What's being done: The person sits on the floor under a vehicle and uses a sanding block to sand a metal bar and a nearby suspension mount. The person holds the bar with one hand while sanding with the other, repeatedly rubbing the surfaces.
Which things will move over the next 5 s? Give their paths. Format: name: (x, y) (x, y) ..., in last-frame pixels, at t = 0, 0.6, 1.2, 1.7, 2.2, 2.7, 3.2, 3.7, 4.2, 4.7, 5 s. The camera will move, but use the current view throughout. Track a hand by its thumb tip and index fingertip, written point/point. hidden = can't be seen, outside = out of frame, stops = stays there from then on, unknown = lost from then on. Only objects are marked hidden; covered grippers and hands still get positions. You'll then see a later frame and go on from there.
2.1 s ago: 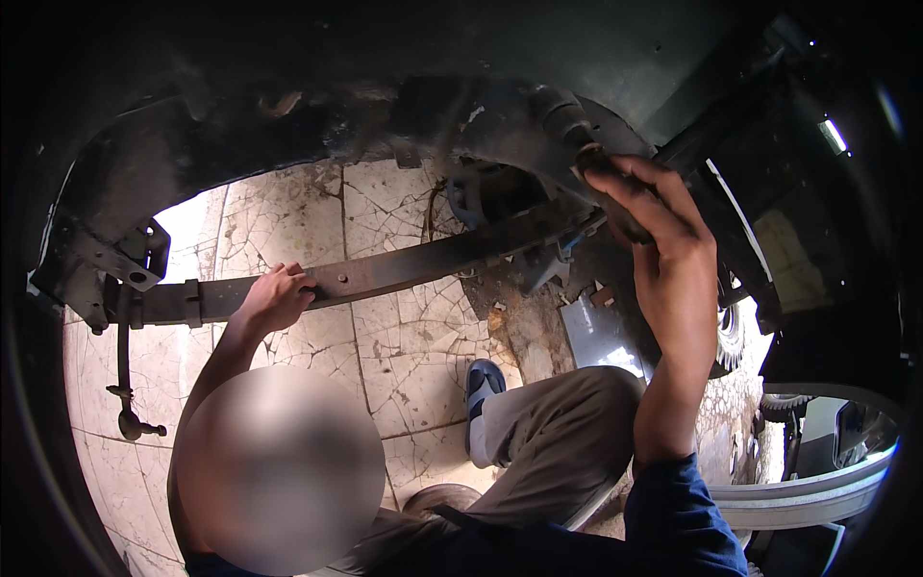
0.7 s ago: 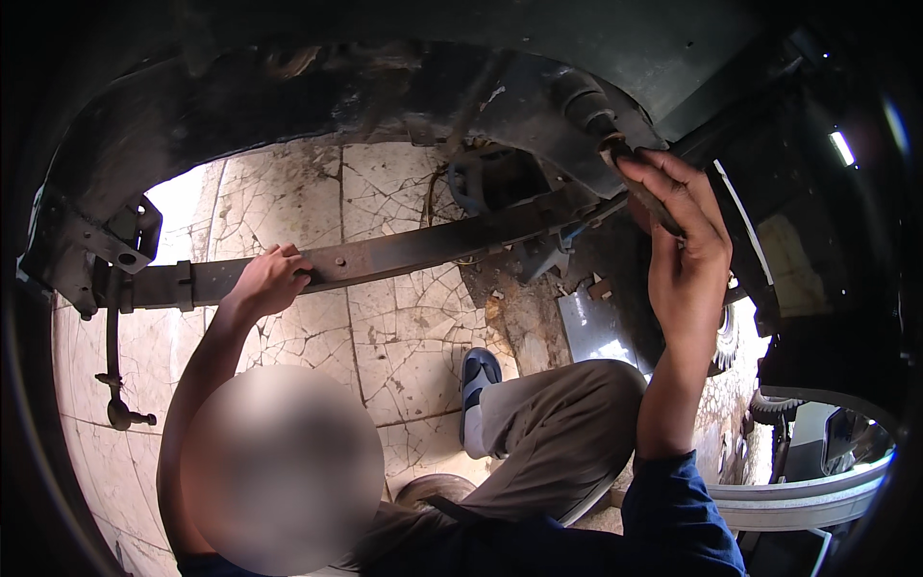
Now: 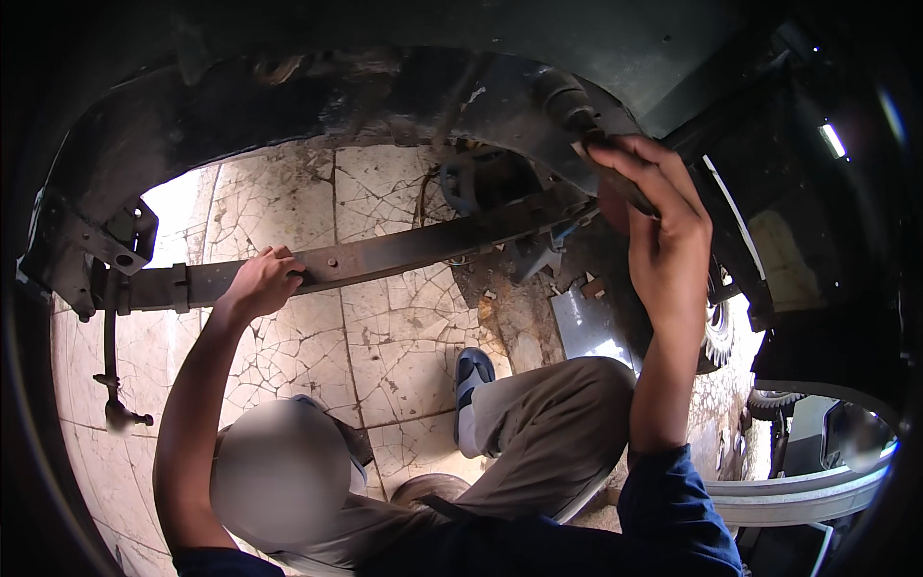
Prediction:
right hand: (642, 218)/(607, 156) (644, 217)/(605, 155) (641, 218)/(608, 160) (643, 211)/(610, 157) (651, 213)/(614, 158) (636, 199)/(602, 153) (646, 213)/(607, 153) (646, 209)/(613, 156) (641, 174)/(626, 141) (640, 177)/(623, 148) (636, 178)/(618, 148)

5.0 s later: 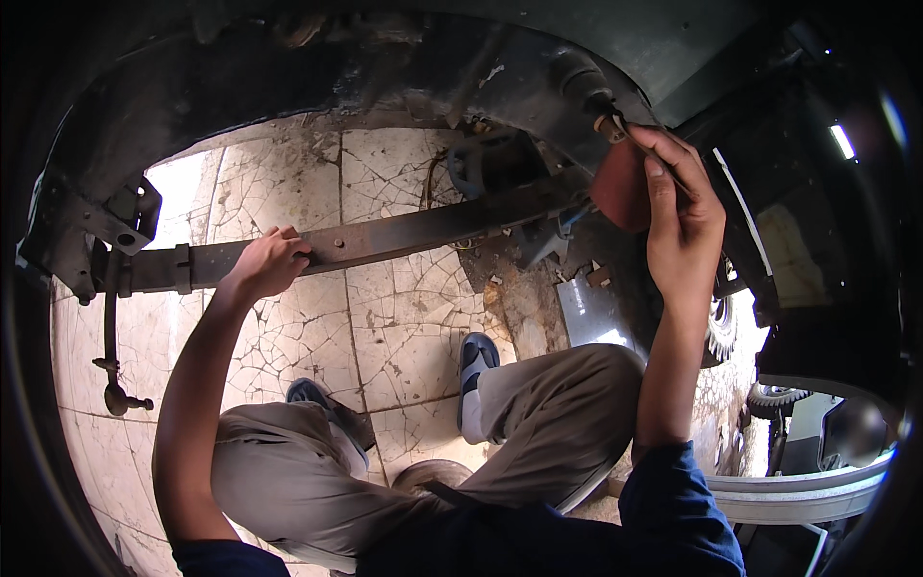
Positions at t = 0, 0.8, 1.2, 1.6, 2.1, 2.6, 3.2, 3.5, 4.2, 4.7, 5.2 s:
reddish-brown folded sandpaper sheet: (625, 185) (626, 189) (615, 182) (618, 187) (618, 192) (619, 195) (616, 184) (622, 180) (605, 188) (607, 191) (612, 210)
right hand: (653, 161)/(636, 130) (658, 162)/(640, 132) (649, 166)/(628, 130) (658, 187)/(622, 134) (661, 203)/(618, 143) (660, 203)/(614, 151) (647, 166)/(622, 128) (650, 156)/(623, 125) (640, 188)/(610, 141) (651, 211)/(608, 144) (653, 229)/(607, 165)

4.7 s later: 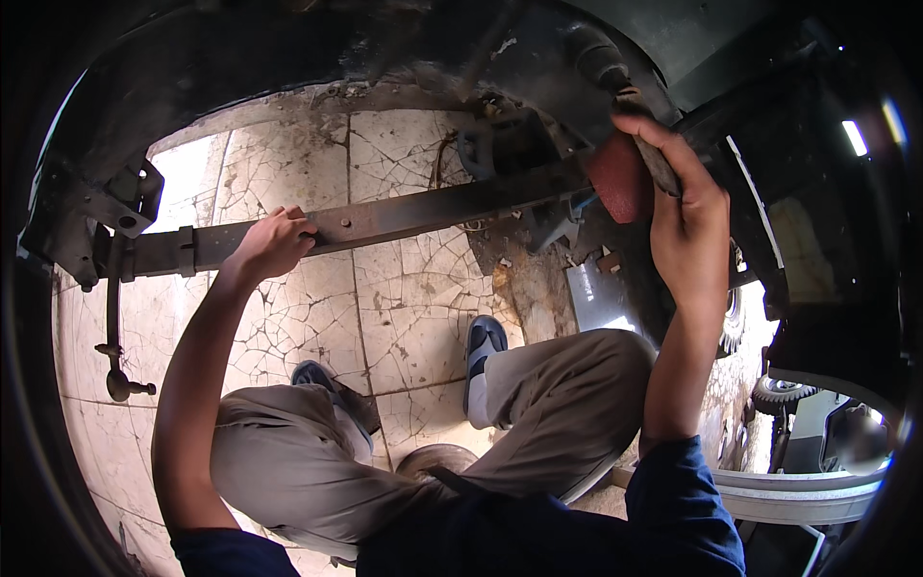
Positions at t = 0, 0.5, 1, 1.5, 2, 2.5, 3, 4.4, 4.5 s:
reddish-brown folded sandpaper sheet: (623, 173) (628, 192) (628, 166) (632, 173) (635, 178) (636, 178) (638, 180) (640, 189) (642, 191)
right hand: (668, 195)/(625, 125) (670, 214)/(624, 145) (663, 195)/(627, 127) (671, 200)/(628, 131) (675, 205)/(629, 133) (671, 199)/(628, 133) (682, 196)/(632, 140) (681, 206)/(632, 141) (683, 207)/(633, 141)

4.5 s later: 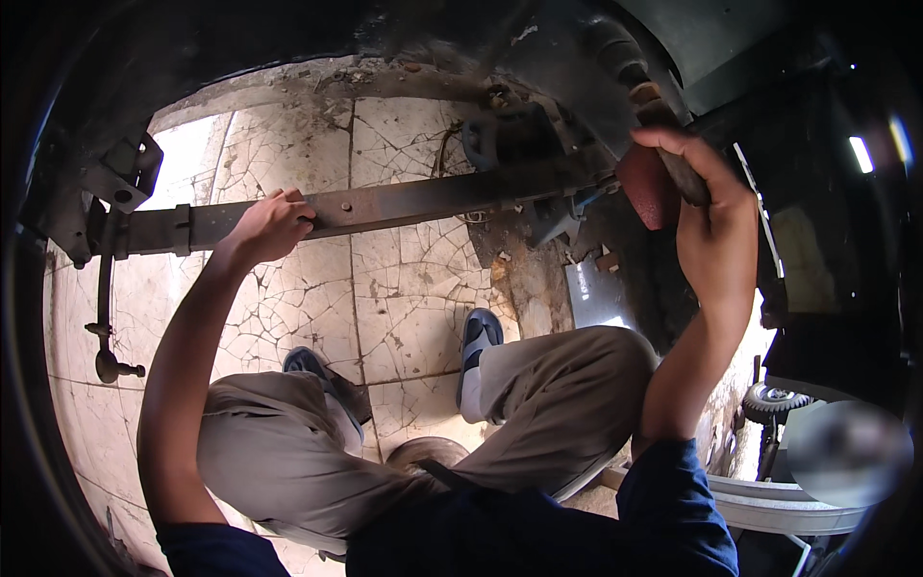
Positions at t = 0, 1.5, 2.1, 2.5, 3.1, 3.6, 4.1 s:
reddish-brown folded sandpaper sheet: (652, 180) (641, 167) (638, 151) (644, 155) (638, 162) stops
right hand: (692, 200)/(646, 130) (679, 184)/(641, 118) (666, 137)/(665, 97) (680, 135)/(674, 98) (675, 134)/(667, 91) stops

